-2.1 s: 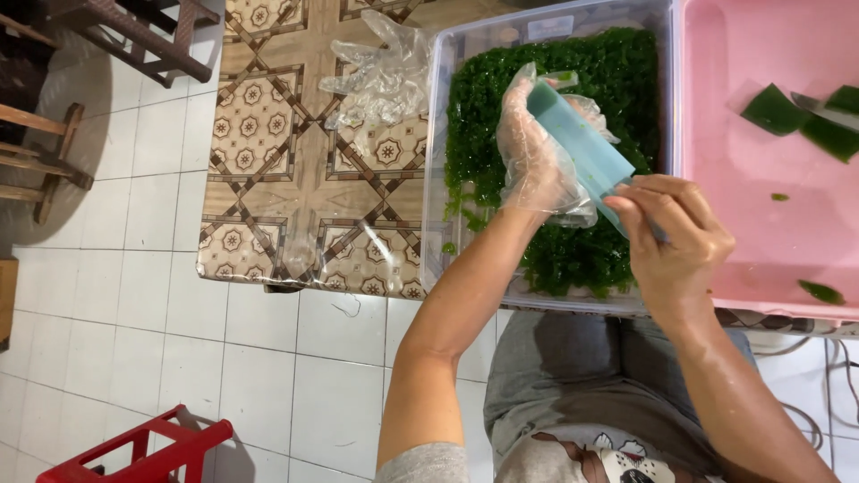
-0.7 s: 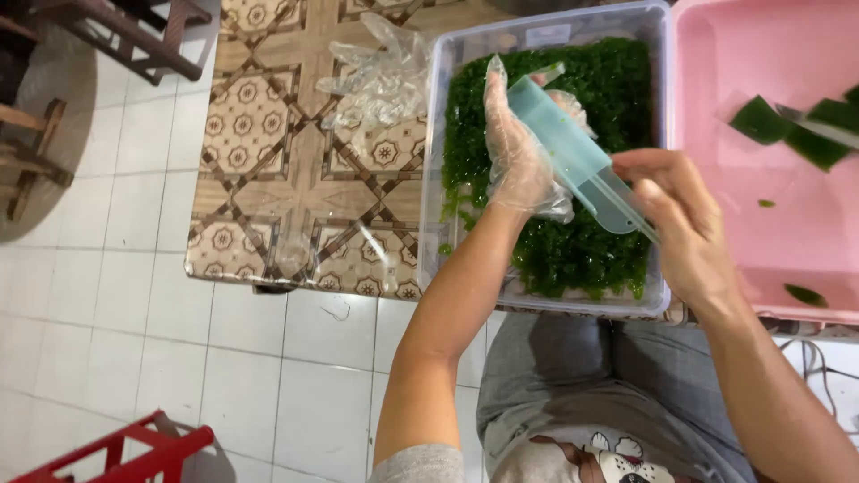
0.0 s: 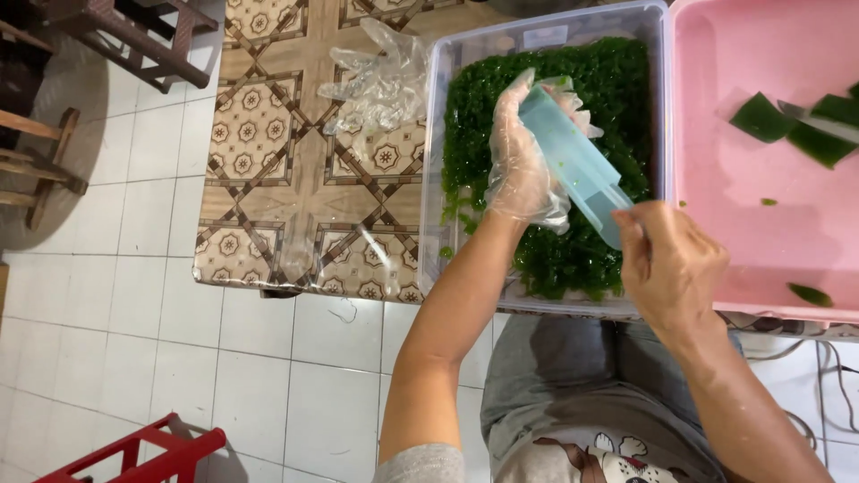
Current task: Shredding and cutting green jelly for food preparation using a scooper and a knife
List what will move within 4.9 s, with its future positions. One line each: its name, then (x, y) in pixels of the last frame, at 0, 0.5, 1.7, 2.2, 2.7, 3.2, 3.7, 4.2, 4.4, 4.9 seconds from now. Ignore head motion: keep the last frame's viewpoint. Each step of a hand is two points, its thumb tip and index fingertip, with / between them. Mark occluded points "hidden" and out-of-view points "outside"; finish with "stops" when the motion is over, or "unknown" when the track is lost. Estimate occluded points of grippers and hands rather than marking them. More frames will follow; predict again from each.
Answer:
light blue plastic jelly shredder tube: (577, 162) (574, 167) (568, 154) (519, 136) (541, 139) (542, 165) (535, 167) (537, 161) (539, 163) (542, 167)
light blue plastic plunger stick: (613, 215) (605, 214) hidden (585, 211) (655, 155) (627, 173) (620, 172) (609, 172) (614, 176) (632, 178)
green jelly piece: (534, 103) (537, 107) (545, 97) (510, 66) (571, 131) (570, 168) (567, 172) (567, 170) (569, 172) (576, 177)
left hand: (521, 83)/(542, 85) (524, 92)/(545, 99) (530, 82)/(555, 92) (531, 84)/(537, 67) (569, 177)/(577, 137) (558, 205)/(577, 174) (551, 206)/(552, 184) (553, 203)/(555, 179) (555, 205)/(559, 179) (558, 212)/(572, 178)
right hand: (628, 209)/(635, 222) (615, 204)/(626, 238) (610, 199)/(605, 204) (655, 251)/(646, 232) (700, 201)/(697, 178) (672, 195)/(662, 173) (656, 189)/(648, 170) (666, 176)/(638, 162) (674, 181)/(643, 167) (677, 185)/(657, 166)

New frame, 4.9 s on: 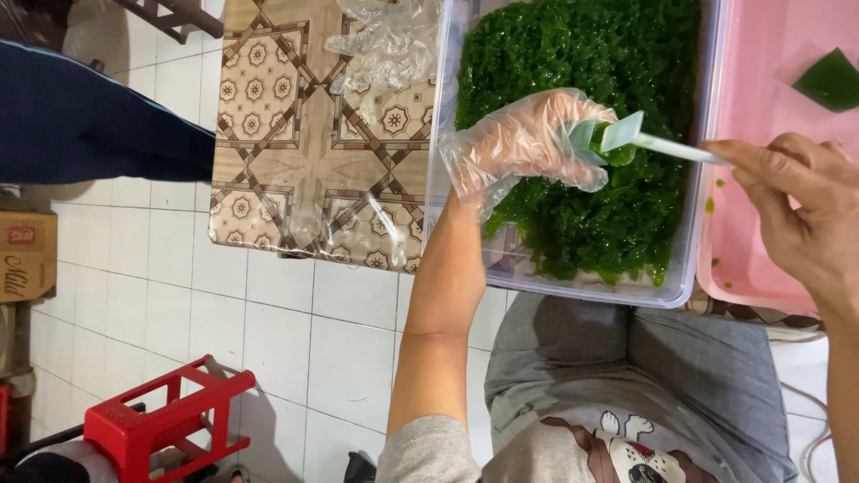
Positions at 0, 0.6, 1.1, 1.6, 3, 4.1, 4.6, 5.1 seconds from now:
light blue plastic jelly shredder tube: (577, 140) (576, 144) (576, 142) (577, 143) (575, 143) (575, 100) (574, 109) (584, 99)
light blue plastic plunger stick: (682, 150) (661, 148) (674, 159) (660, 147) (689, 178) (691, 240) stops
green jelly piece: (616, 152) (612, 156) (602, 142) (612, 156) (597, 143) hidden hidden hidden
green jelly piece: (829, 82) (829, 82) (829, 82) (829, 82) (829, 82) (805, 78) (732, 118) (777, 114)
left hand: (592, 191)/(611, 152) (591, 192)/(578, 157) (586, 187)/(605, 136) (593, 200)/(604, 169) (588, 187)/(611, 154) outside (515, 7)/(545, 6) (501, 14)/(527, 6)
right hand: (737, 160)/(714, 137) (731, 143)/(700, 131) (746, 159)/(717, 147) (726, 146)/(701, 131) (786, 177)/(742, 165) (799, 96)/(785, 77) (740, 134)/(730, 98) (762, 132)/(769, 97)

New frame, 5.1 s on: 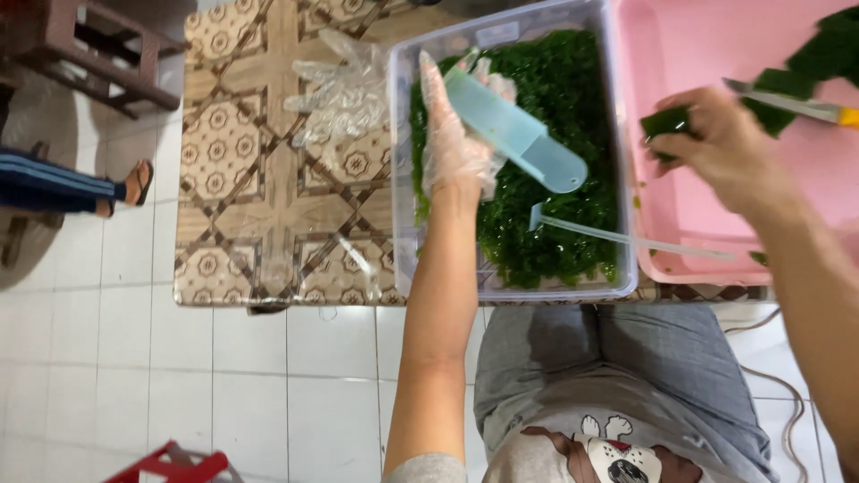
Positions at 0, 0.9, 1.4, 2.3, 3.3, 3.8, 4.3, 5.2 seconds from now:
light blue plastic jelly shredder tube: (513, 130) (512, 127) (514, 124) (496, 124) (524, 139) (531, 145) (535, 143) (539, 145)
light blue plastic plunger stick: (631, 240) (631, 240) (631, 240) (627, 198) (568, 178) (583, 206) (590, 193) (569, 179)
green jelly piece: (667, 127) (552, 155) (544, 148) (487, 121) (473, 104) (477, 95) (481, 92) (492, 92)
left hand: (430, 67)/(454, 60) (426, 80)/(460, 75) (425, 74)/(466, 67) (406, 89)/(432, 82) (450, 77)/(448, 64) (464, 80)/(490, 77) (467, 82)/(496, 78) (464, 75)/(514, 79)
right hand: (658, 142)/(658, 115) (569, 178)/(552, 135) (568, 168)/(559, 138) (693, 221)/(686, 211) (593, 197)/(594, 177) (552, 200)/(559, 174) (562, 171)/(569, 154) (562, 153)/(563, 139)

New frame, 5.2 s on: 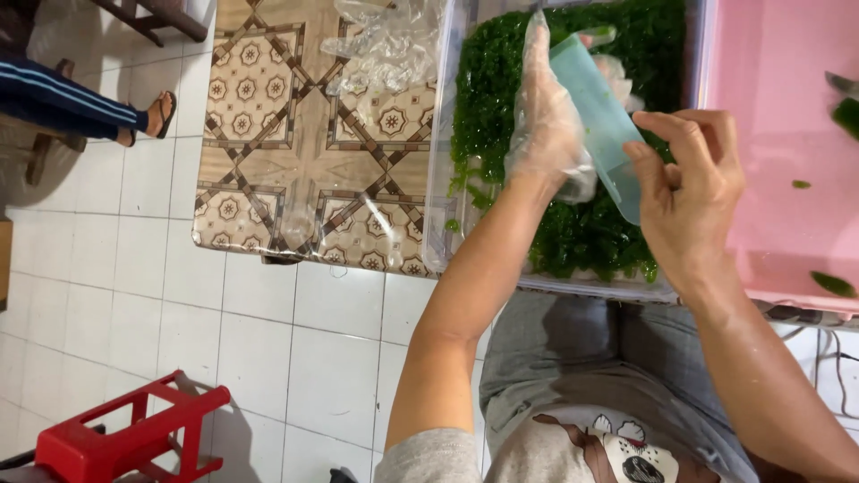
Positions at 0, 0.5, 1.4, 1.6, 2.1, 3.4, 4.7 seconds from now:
light blue plastic jelly shredder tube: (603, 123) (588, 116) (563, 135) (565, 134) (563, 135) (572, 138) (576, 142)
light blue plastic plunger stick: (636, 165) (626, 155) (671, 135) (672, 131) (654, 132) (653, 137) (651, 151)
green jelly piece: (568, 54) (585, 86) (611, 138) (612, 135) (616, 139) (614, 145) (607, 152)
left hand: (534, 33)/(589, 43) (595, 53)/(596, 34) (583, 175)/(593, 107) (582, 175)/(599, 114) (586, 180)/(600, 143) (597, 178)/(601, 147) (598, 186)/(611, 148)
right hand: (634, 135)/(640, 119) (630, 163)/(632, 120) (709, 152)/(706, 134) (707, 146)/(704, 130) (692, 150)/(683, 136) (715, 146)/(705, 140) (712, 151)/(701, 157)

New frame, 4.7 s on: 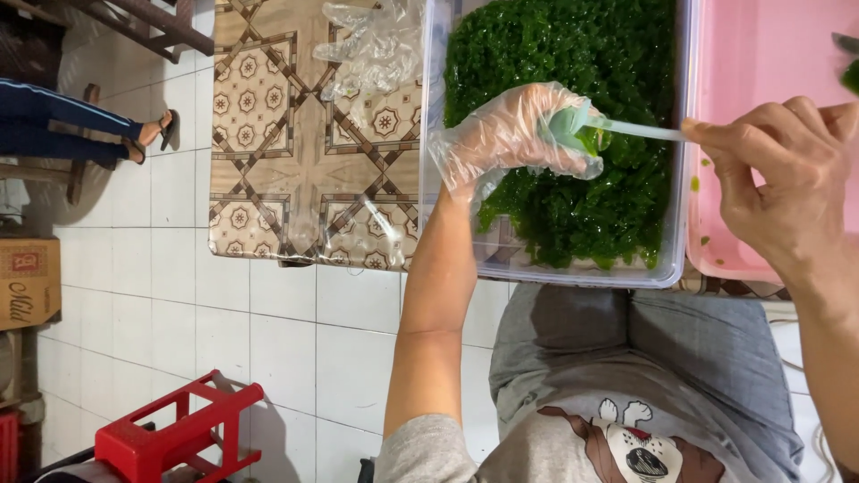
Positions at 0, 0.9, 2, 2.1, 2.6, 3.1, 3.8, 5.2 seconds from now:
light blue plastic jelly shredder tube: (557, 130) (559, 134) (528, 91) (529, 95) (532, 107) (541, 102) (540, 88) (523, 95)
light blue plastic plunger stick: (644, 130) (662, 143) (658, 225) (658, 225) (658, 225) (658, 225) (658, 225) (667, 170)
green jelly piece: hidden hidden outside outside (749, 11) (701, 13) (574, 117) (516, 92)
knife with yellow handle: (847, 43) (847, 43) (847, 43) (847, 43) outside (844, 62) (817, 70) (817, 70)
left hand: (582, 173)/(594, 133) (582, 179)/(574, 154) outside (473, 1)/outside (473, 18)/(506, 14) (475, 18)/(502, 18) (459, 44)/(489, 42) (433, 44)/(473, 28)
right hand: (706, 125)/(694, 134) (742, 119)/(717, 139) outside outside (783, 15)/(774, 18) (703, 34)/outside (598, 124)/(574, 65) (742, 228)/(745, 222)

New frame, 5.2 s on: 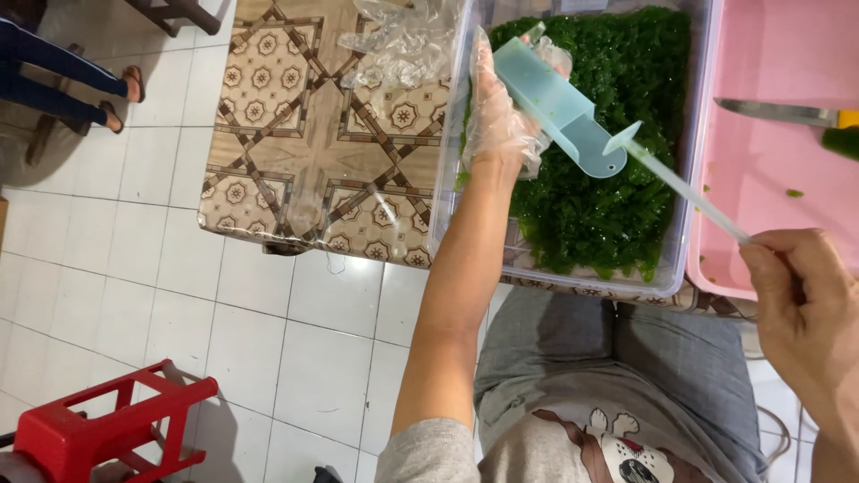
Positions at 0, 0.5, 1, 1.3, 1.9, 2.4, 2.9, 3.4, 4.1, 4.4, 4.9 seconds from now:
light blue plastic jelly shredder tube: (557, 107) (592, 132) (604, 136) (607, 133) (608, 129) (597, 123) (606, 134) (604, 142) (617, 130) (610, 129) (581, 123)
light blue plastic plunger stick: (689, 192) (638, 187) (659, 204) (656, 199) (664, 191) (649, 201) (664, 179) (637, 183) (660, 178) (642, 171) (616, 162)
green jelly piece: (550, 103) (561, 80) (569, 73) (567, 71) (567, 76) (550, 64) (558, 71) (568, 81) (581, 60) (578, 67) (552, 44)
left hand: (481, 44)/(519, 36) (546, 40)/(581, 42) (557, 52)/(585, 56) (550, 59)/(574, 58) (550, 65)/(576, 62) (518, 48)/(559, 53) (544, 46)/(572, 54) (556, 60)/(579, 65) (560, 46)/(592, 54) (561, 59)/(589, 63) (578, 55)/(588, 59)
right hand: (753, 253)/(756, 248) (651, 191)/(664, 177) (628, 175)/(638, 160) (616, 176)/(632, 157) (623, 170)/(638, 162) (645, 204)/(636, 169) (678, 197)/(686, 182) (662, 166)/(652, 183) (636, 167)/(658, 134) (626, 154)/(638, 144) (630, 187)/(631, 143)

